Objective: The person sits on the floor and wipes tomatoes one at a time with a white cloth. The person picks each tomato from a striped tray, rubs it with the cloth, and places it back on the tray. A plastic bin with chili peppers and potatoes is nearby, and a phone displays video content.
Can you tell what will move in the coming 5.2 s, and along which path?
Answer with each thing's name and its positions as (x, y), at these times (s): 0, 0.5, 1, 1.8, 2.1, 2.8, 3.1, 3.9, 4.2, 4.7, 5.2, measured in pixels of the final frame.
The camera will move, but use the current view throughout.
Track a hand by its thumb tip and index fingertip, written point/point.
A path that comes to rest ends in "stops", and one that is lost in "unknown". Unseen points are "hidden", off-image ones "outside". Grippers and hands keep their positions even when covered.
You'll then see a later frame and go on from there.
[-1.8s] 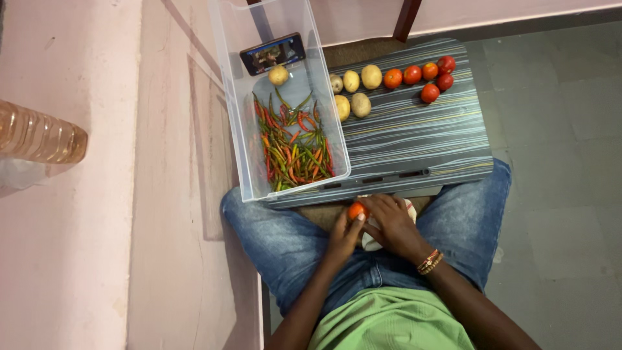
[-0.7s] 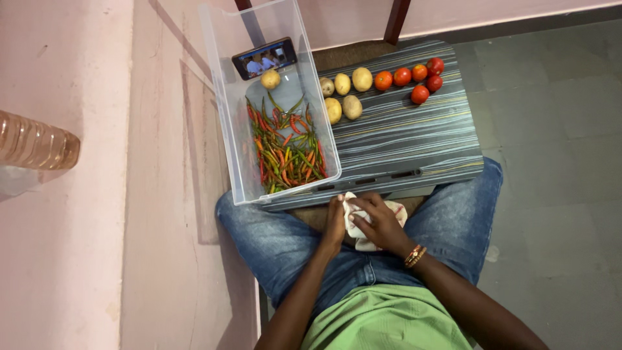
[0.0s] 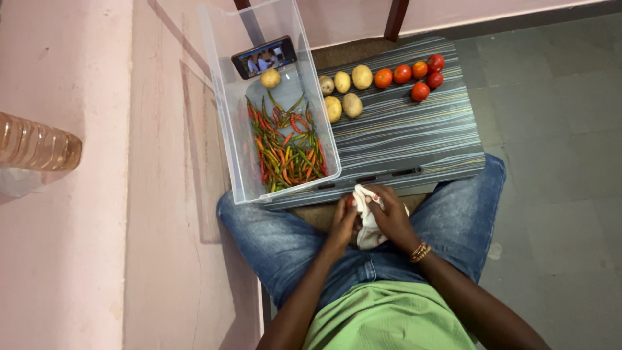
red tomato: (351, 202) (351, 203) (352, 204) (357, 213) (351, 203) (358, 209) (355, 203) (348, 199) (350, 201) (350, 201) (350, 210)
left hand: (355, 204)/(357, 197) (347, 203)/(355, 198) (358, 210)/(355, 197) (363, 222)/(357, 200) (358, 214)/(349, 191) (361, 219)/(356, 196) (360, 214)/(350, 190) (354, 212)/(345, 189) (358, 213)/(348, 191) (346, 203)/(347, 196) (343, 209)/(353, 210)
right hand: (367, 201)/(365, 186) (365, 210)/(359, 192) (367, 204)/(361, 191) (367, 200)/(361, 196) (366, 203)/(360, 197) (368, 198)/(362, 194) (368, 196)/(361, 195) (363, 208)/(358, 192) (359, 208)/(358, 193) (365, 203)/(360, 196) (372, 215)/(368, 203)

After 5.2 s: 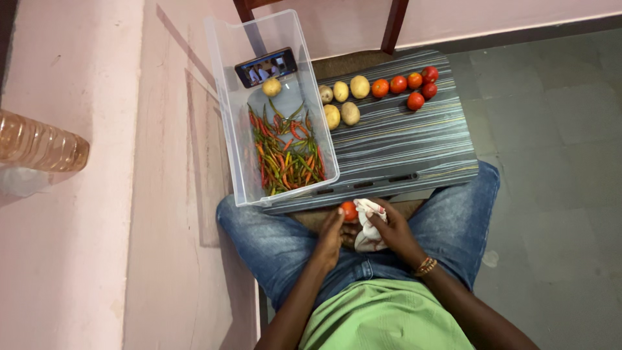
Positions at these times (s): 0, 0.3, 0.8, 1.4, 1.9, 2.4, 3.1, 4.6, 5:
left hand: (341, 210)/(351, 211) (357, 222)/(353, 209) (362, 223)/(357, 211) (360, 219)/(354, 207) (361, 217)/(355, 209) (355, 217)/(353, 207) (357, 218)/(356, 209) (360, 221)/(354, 209) (357, 216)/(350, 207)

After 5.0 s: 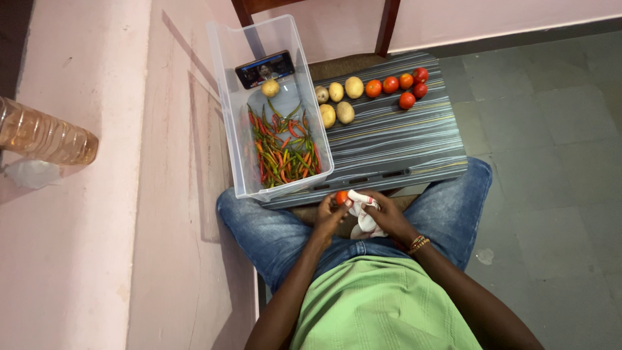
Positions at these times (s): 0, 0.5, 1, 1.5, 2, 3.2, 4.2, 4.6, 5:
red tomato: (343, 197) (342, 197) (348, 201) (352, 205) (355, 207) (345, 199) (355, 206) (348, 202) (344, 198)
left hand: (350, 203)/(344, 195) (349, 202)/(344, 194) (355, 208)/(350, 198) (360, 211)/(355, 202) (362, 215)/(356, 205) (353, 206)/(347, 195) (362, 214)/(357, 203) (356, 208)/(352, 199) (350, 203)/(345, 195)

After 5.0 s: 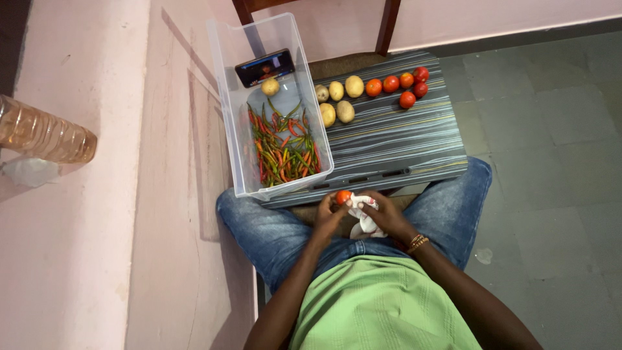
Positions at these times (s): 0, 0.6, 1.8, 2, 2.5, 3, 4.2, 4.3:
red tomato: (344, 197) (353, 205) (352, 204) (355, 206) (352, 204) (340, 197) (349, 204) (348, 203)
left hand: (350, 203)/(345, 195) (359, 211)/(354, 202) (359, 212)/(354, 200) (361, 215)/(355, 203) (360, 212)/(353, 199) (346, 199)/(341, 194) (359, 211)/(352, 200) (357, 210)/(350, 198)

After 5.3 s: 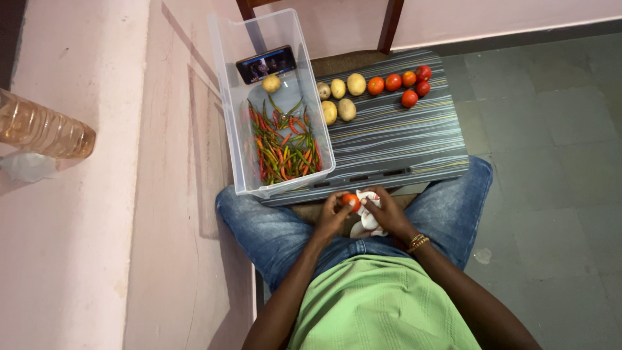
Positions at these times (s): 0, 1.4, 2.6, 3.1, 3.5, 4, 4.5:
left hand: (351, 203)/(350, 195) (346, 198)/(341, 191) (351, 204)/(345, 194) (344, 201)/(340, 194) (364, 215)/(357, 202) (349, 202)/(343, 194) (365, 214)/(358, 204)
right hand: (363, 202)/(363, 194) (357, 214)/(354, 207) (362, 208)/(359, 198) (360, 218)/(354, 208) (367, 202)/(364, 192) (362, 215)/(357, 206) (366, 201)/(365, 190)

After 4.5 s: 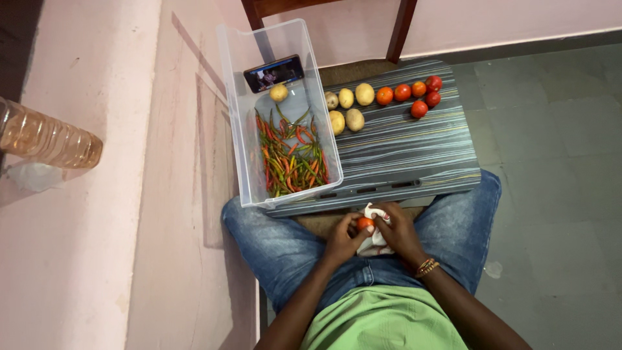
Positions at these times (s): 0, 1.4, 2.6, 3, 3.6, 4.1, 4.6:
red tomato: (364, 225) (364, 222) (361, 221) (350, 212) (361, 221) (349, 210) (364, 222)
left hand: (372, 230)/(365, 218) (367, 227)/(362, 214) (367, 228)/(364, 216) (354, 216)/(350, 209) (368, 229)/(365, 220) (351, 212)/(348, 206) (369, 228)/(367, 219)
right hand: (374, 217)/(373, 206) (376, 217)/(373, 207) (372, 217)/(369, 208) (366, 228)/(361, 218) (370, 220)/(362, 207) (366, 235)/(356, 224) (377, 216)/(375, 209)

